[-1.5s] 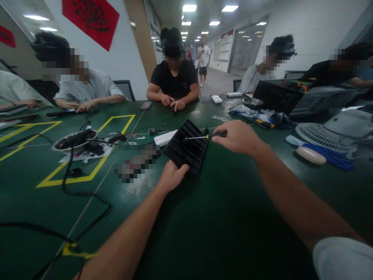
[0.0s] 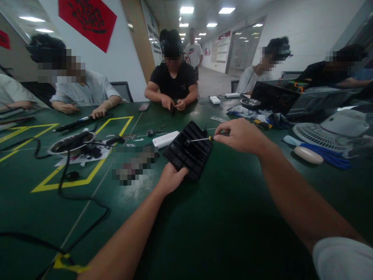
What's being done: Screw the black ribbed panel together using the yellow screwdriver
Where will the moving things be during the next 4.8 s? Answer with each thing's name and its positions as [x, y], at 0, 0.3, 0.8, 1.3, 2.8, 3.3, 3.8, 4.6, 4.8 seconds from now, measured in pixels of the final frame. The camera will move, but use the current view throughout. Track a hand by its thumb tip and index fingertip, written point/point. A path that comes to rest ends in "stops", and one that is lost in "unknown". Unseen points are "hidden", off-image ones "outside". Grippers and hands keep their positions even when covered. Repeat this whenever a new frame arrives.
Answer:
left hand: [187, 170]/[186, 168] [187, 170]/[185, 169] [187, 170]/[186, 169] [191, 167]/[186, 171] [194, 163]/[189, 166] stops

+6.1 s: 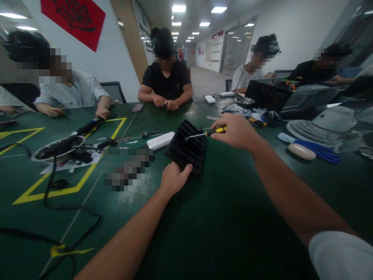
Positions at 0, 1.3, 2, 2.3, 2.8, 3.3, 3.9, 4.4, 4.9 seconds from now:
left hand: [190, 164]/[185, 169] [188, 166]/[185, 169] [170, 165]/[168, 160] [176, 157]/[172, 152] [176, 160]/[174, 154] stops
right hand: [212, 135]/[211, 131] [216, 132]/[209, 133] [214, 133]/[209, 132] [212, 135]/[211, 132] [215, 127]/[211, 127] [224, 138]/[225, 137] [216, 142]/[216, 140] stops

